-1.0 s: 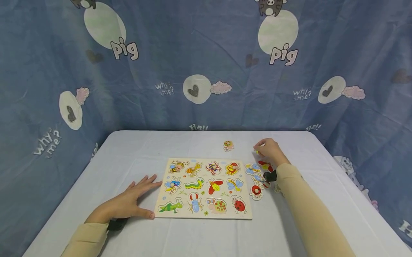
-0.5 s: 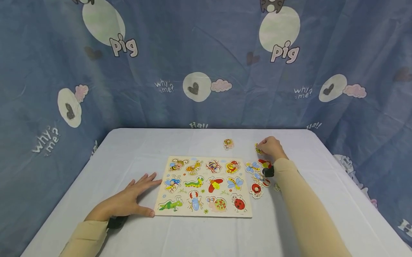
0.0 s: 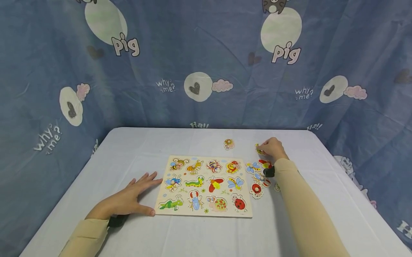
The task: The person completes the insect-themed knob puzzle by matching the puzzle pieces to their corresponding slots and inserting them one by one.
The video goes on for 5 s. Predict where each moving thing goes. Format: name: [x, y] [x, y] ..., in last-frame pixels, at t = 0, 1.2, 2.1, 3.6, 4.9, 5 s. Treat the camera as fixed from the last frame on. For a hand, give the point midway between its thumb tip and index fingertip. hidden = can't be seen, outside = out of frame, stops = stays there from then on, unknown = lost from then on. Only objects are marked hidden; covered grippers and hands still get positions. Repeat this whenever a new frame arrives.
green caterpillar puzzle piece: [259, 149] [255, 148] [255, 149] [253, 149] [238, 157] [235, 159]
right hand: [253, 150] [252, 150] [252, 151] [250, 150] [234, 158] [231, 159]

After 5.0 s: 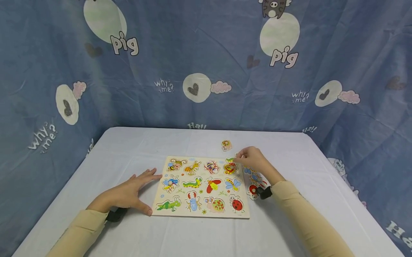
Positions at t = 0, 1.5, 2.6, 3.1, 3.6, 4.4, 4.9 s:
green caterpillar puzzle piece: [233, 160] [203, 176] [190, 185] stops
right hand: [229, 160] [200, 175] [189, 185] [188, 185] [188, 184] [191, 180] [206, 171]

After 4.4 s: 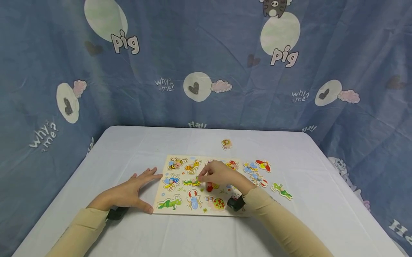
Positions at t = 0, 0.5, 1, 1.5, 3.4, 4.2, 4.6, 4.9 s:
right hand: [192, 179] [207, 170] [228, 162] [247, 161] [261, 164] stops

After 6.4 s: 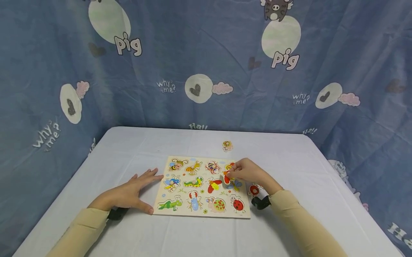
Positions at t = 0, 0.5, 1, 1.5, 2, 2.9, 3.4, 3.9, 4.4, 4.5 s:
red-winged moth puzzle piece: [228, 177] [216, 182] stops
right hand: [223, 176] [211, 180] [208, 184] [209, 185] [208, 185] [227, 171] [242, 166] stops

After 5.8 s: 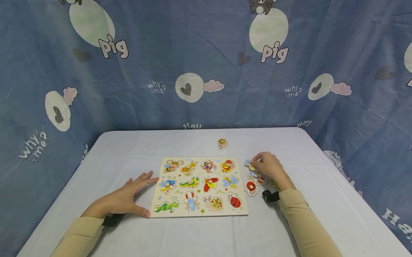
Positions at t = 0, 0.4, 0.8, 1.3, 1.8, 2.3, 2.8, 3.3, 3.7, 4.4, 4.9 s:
blue butterfly puzzle piece: [251, 165] [252, 165] [252, 165] [254, 166] [252, 164] [248, 162] [240, 165] [234, 171] [231, 177] [229, 180] [228, 181]
right hand: [245, 162] [247, 164] [247, 164] [248, 163] [248, 161] [245, 161] [238, 164] [232, 169] [229, 174] [227, 179] [226, 180]

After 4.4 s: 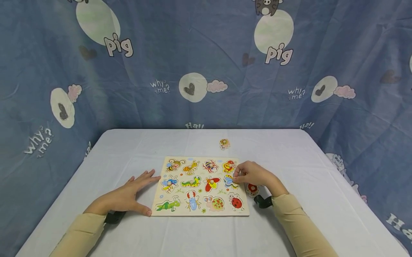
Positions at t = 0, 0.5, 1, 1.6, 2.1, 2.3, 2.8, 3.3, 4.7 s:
green grasshopper puzzle piece: [278, 186] [278, 186] [278, 186] [278, 186] [278, 186] [278, 186] [278, 186] [278, 186] [288, 187]
right hand: [228, 179] [228, 180] [228, 183] [227, 182] [228, 180] [233, 174] [257, 178] [269, 187] [277, 185]

